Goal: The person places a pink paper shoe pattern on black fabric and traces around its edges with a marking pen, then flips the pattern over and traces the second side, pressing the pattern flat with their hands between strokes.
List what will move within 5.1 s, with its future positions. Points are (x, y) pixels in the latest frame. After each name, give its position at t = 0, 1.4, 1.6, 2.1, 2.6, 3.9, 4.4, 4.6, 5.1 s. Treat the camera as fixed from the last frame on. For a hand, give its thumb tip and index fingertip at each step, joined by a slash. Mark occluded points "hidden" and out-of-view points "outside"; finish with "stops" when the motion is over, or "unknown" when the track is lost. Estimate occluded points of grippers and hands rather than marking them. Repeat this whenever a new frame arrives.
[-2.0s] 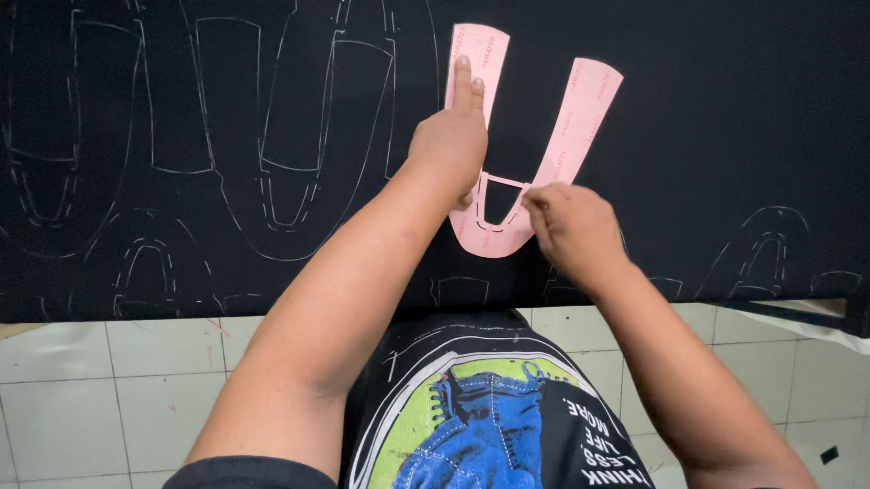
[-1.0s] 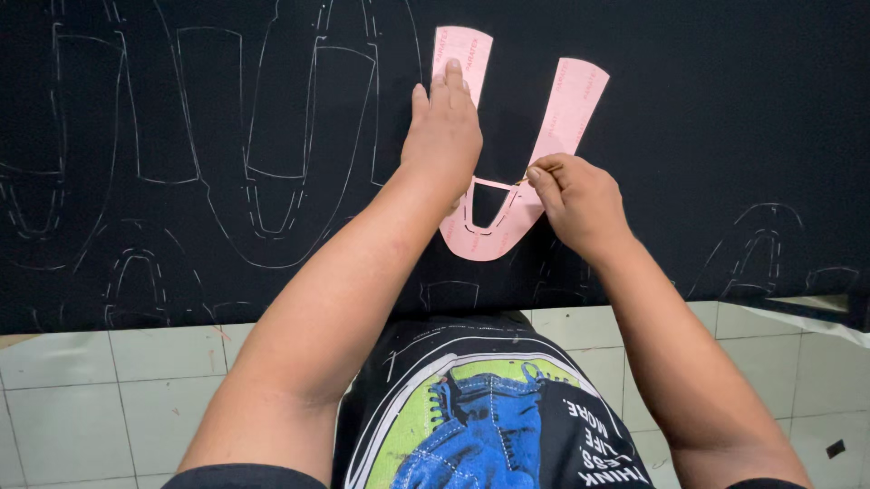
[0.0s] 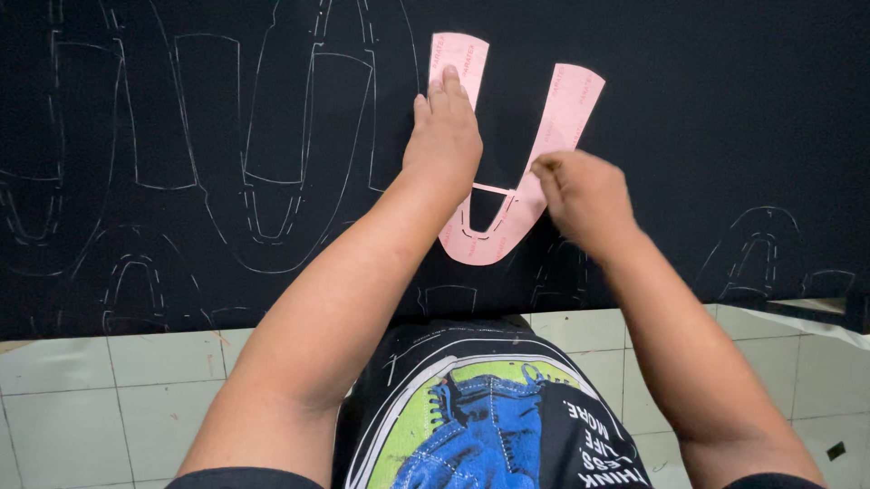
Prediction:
thin gold marking pen: (536, 166) (587, 64) (597, 70) (569, 169) (509, 262) (468, 226) (454, 212) (457, 196) (454, 230)
left hand: (448, 153)/(455, 89) (469, 184)/(539, 134) (470, 183)/(537, 136) (468, 189)/(535, 139) (466, 176)/(531, 137) (430, 195)/(447, 128) (427, 217)/(453, 127) (426, 218)/(453, 127) (427, 226)/(452, 123)
right hand: (536, 168)/(540, 165) (593, 57)/(596, 59) (609, 64)/(609, 66) (575, 168)/(576, 164) (513, 263)/(517, 257) (473, 237)/(473, 227) (453, 219)/(456, 213) (457, 207)/(459, 201) (458, 236)/(457, 228)

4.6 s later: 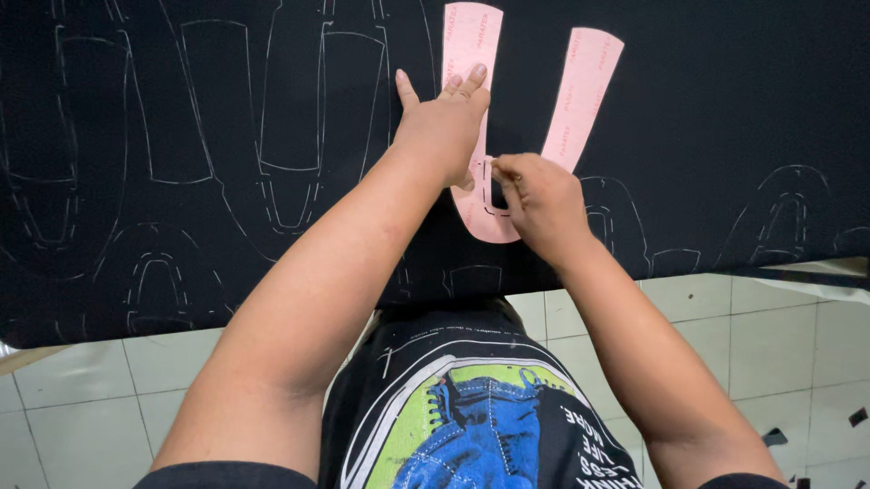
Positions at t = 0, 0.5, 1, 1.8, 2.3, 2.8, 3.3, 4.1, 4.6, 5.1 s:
thin gold marking pen: (495, 164) (493, 200) (496, 208) (493, 214) (521, 214) (535, 201) (526, 196) (538, 168) (535, 176) (484, 165)
left hand: (459, 192)/(482, 96) (460, 201)/(481, 92) (463, 208)/(478, 99) (464, 211)/(475, 104) (465, 207)/(477, 102) (464, 206)/(475, 102) (463, 206)/(474, 104) (461, 206)/(472, 103) (454, 207)/(470, 99) (454, 206)/(470, 92)
right hand: (495, 176)/(497, 170) (497, 206)/(496, 197) (501, 209)/(503, 204) (497, 224)/(499, 215) (519, 221)/(523, 217) (532, 208)/(536, 204) (522, 206)/(528, 202) (539, 175)/(543, 172) (543, 179)/(545, 176) (488, 167)/(489, 161)

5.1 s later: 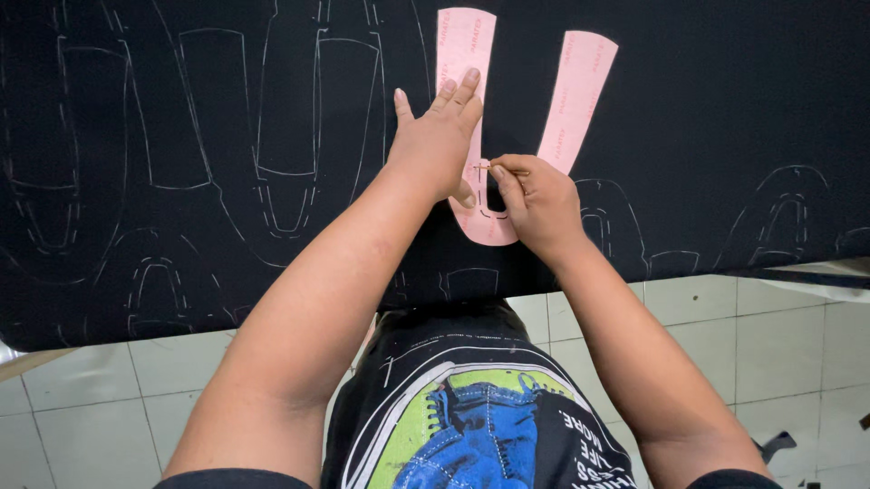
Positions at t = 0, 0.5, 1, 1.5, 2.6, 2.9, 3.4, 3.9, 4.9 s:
pink U-shaped paper shoe pattern: (504, 163) (504, 163) (615, 18) outside (599, 19) (595, 19) (591, 23) (589, 23) (585, 27)
thin gold marking pen: (491, 167) (557, 148) (621, 129) (684, 111) (673, 144) (672, 147) stops
left hand: (461, 208)/(476, 95) (466, 209)/(447, 91) (459, 156)/(417, 90) (453, 159)/(426, 107) (482, 158)/(481, 138) (475, 159)/(481, 139) (463, 163)/(474, 144) (485, 160)/(478, 148) (485, 159)/(475, 149)
right hand: (495, 169)/(496, 163) (618, 107)/(616, 74) outside (646, 125)/(653, 98) (635, 156)/(647, 131) stops

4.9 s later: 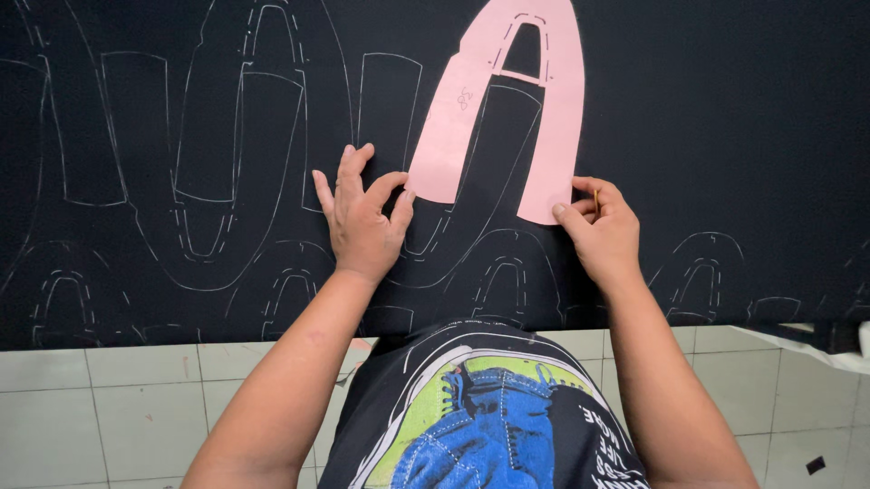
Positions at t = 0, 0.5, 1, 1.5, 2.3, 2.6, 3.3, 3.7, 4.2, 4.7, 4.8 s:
thin gold marking pen: (595, 202) (596, 203) (596, 202) (594, 200) (479, 172) (425, 159) (432, 116) (449, 65) (464, 36) outside outside
left hand: (412, 195)/(404, 184) (409, 194)/(404, 185) (394, 195)/(397, 176) (417, 198)/(422, 170) (533, 196)/(468, 126) (524, 194)/(501, 148) (530, 178)/(511, 131) (530, 200)/(476, 139) (529, 197)/(498, 126) (533, 196)/(524, 124) (531, 197)/(523, 124)
right hand: (559, 208)/(574, 184) (558, 208)/(574, 184) (558, 208)/(575, 185) (557, 208)/(574, 184) (582, 88)/(576, 89) (430, 149)/(428, 147) (433, 125)/(429, 120) (449, 64)/(447, 75) (463, 16)/(468, 24) outside outside

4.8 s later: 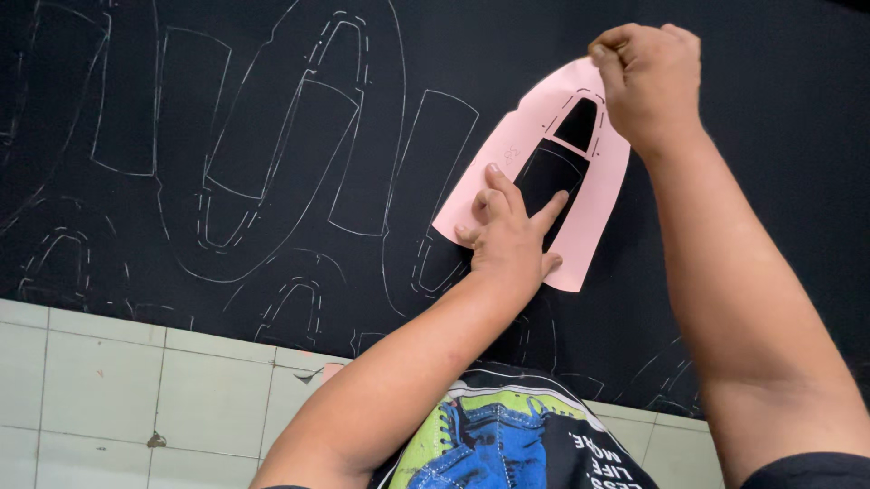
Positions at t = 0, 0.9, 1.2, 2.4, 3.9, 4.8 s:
thin gold marking pen: (597, 50) (605, 268) (601, 297) (557, 294) (572, 251) (591, 212)
left hand: (558, 262)/(566, 191) (559, 257)/(566, 187) (559, 260)/(558, 179) (546, 266)/(514, 177) (484, 222)/(494, 193) (484, 218)/(497, 194)
right hand: (602, 42)/(594, 50) (613, 267)/(613, 263) (609, 300)/(606, 295) (556, 300)/(560, 295) (575, 250)/(576, 250) (597, 205)/(599, 209)

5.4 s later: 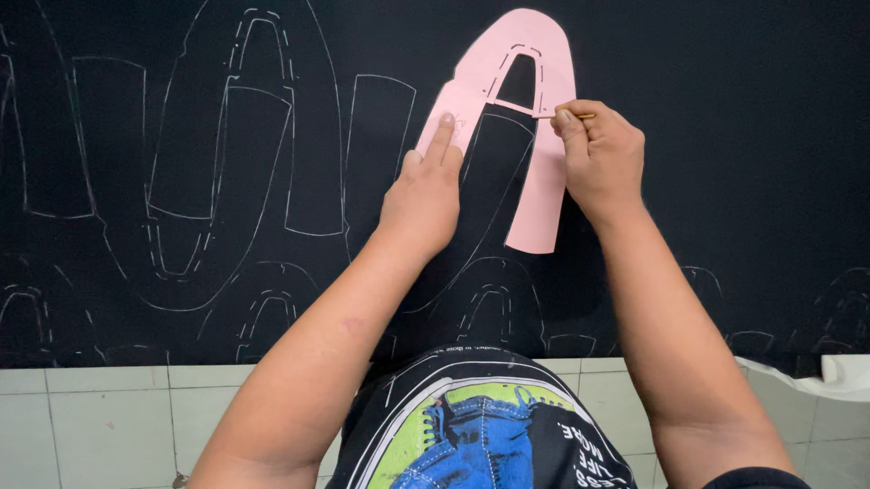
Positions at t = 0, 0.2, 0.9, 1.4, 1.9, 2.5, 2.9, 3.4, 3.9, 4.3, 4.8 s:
thin gold marking pen: (565, 117) (567, 118) (550, 74) (554, 46) (507, 88) (505, 103) (501, 103) (475, 151) (466, 204) (458, 241) (448, 239)
left hand: (442, 188)/(453, 157) (442, 188)/(453, 158) (442, 189)/(451, 156) (446, 188)/(454, 162) (447, 186)/(456, 162) (445, 187)/(454, 162) (443, 187)/(453, 166) (434, 179)/(448, 160) (423, 182)/(446, 160) (424, 194)/(446, 157) (425, 198)/(446, 158)
right hand: (564, 111)/(561, 110) (561, 116)/(562, 114) (557, 66)/(561, 65) (561, 37)/(559, 38) (513, 78)/(516, 80) (512, 100)/(513, 97) (504, 102)/(508, 98) (492, 147)/(492, 142) (475, 221)/(472, 212) (465, 248)/(464, 243) (448, 247)/(447, 239)

